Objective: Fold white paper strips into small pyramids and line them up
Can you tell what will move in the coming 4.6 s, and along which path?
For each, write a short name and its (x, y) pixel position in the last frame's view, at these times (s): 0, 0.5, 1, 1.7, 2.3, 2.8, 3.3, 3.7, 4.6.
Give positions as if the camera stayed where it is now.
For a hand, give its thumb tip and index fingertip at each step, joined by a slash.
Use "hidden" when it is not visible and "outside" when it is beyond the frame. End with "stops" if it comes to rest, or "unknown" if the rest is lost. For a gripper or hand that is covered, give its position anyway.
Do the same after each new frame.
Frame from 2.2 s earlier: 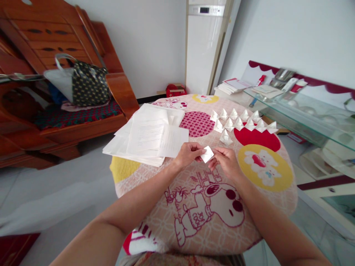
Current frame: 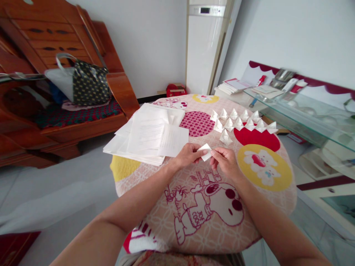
small folded white paper: (205, 152) (206, 153) (206, 151) (204, 153) (203, 155) (203, 158) (205, 164) stops
left hand: (209, 150)/(201, 159) (209, 147)/(200, 158) (207, 145)/(201, 157) (209, 150)/(200, 159) (207, 151)/(200, 160) (205, 152)/(197, 157) (207, 158)/(205, 160) (208, 158)/(209, 159) (203, 164)/(202, 168)
right hand: (210, 151)/(212, 160) (211, 152)/(214, 161) (211, 151)/(214, 160) (208, 153)/(211, 162) (208, 155)/(211, 166) (206, 161)/(208, 169) (211, 161)/(211, 165) (211, 162)/(209, 167) unknown

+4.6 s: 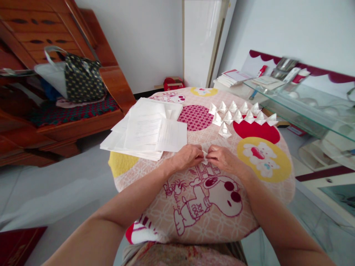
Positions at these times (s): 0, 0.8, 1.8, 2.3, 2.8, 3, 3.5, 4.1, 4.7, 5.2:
left hand: (201, 158)/(201, 162) (199, 154)/(197, 157) (198, 153)/(198, 155) (202, 154)/(200, 156) (204, 146)/(197, 150) (205, 147)/(197, 151) (209, 149)/(199, 154) (206, 156)/(206, 147) (204, 154)/(210, 147) (205, 147)/(208, 142)

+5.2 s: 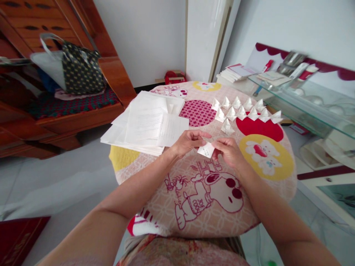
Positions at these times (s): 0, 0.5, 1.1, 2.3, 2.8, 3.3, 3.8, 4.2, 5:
left hand: (207, 143)/(210, 139) (207, 145)/(205, 144) (202, 147)/(205, 148) (199, 153)/(196, 158) (199, 153)/(195, 157) (199, 154)/(195, 157) (197, 155)/(193, 157) (197, 157)/(192, 157) (198, 153)/(194, 155)
right hand: (211, 144)/(213, 152) (211, 142)/(211, 147) (210, 149)/(209, 154) (207, 155)/(209, 160) stops

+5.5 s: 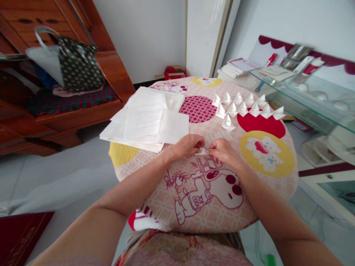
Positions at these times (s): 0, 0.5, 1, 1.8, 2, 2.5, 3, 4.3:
left hand: (197, 150)/(202, 148) (199, 150)/(201, 152) (199, 150)/(201, 153) (200, 150)/(201, 154) (199, 149)/(201, 153) (200, 149)/(201, 153) (200, 149)/(201, 153) (206, 147)/(203, 149)

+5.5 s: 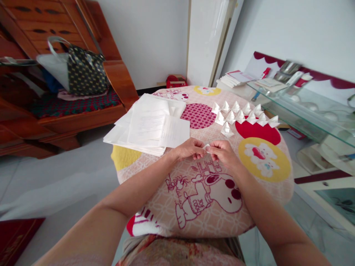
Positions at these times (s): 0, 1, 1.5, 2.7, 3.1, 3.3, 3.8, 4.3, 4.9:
left hand: (205, 155)/(202, 155) (208, 151)/(202, 154) (208, 149)/(202, 154) (206, 146)/(208, 143) (204, 151)/(206, 147) (199, 148)/(201, 145) (205, 148)/(205, 148) stops
right hand: (206, 148)/(212, 155) (206, 150)/(210, 157) (207, 151)/(208, 157) (208, 149)/(207, 148) (207, 151)/(206, 148) (211, 151)/(209, 144) (210, 148)/(207, 151) (211, 148)/(211, 152) (213, 148)/(211, 151)

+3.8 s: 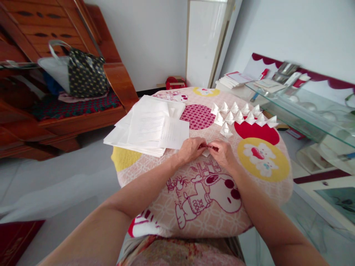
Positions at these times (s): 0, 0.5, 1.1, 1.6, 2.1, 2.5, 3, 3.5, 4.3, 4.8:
small folded white paper: (206, 151) (207, 150) (208, 150) (206, 149) (207, 151) (206, 151) (208, 150) (206, 143) stops
left hand: (205, 148)/(205, 149) (205, 148)/(205, 147) (204, 147)/(204, 147) (199, 148)/(201, 149) (202, 147)/(203, 148) (201, 148)/(201, 148) (205, 146)/(205, 147) (194, 139)/(196, 139) (206, 143)/(205, 143) (205, 148)/(208, 143)
right hand: (209, 149)/(206, 151) (210, 149)/(210, 153) (212, 148)/(210, 151) (214, 148)/(211, 149) (211, 149)/(209, 151) (211, 149)/(209, 151) (211, 149)/(210, 152) (218, 144)/(216, 145) (210, 144)/(209, 142) (210, 144)/(209, 145)

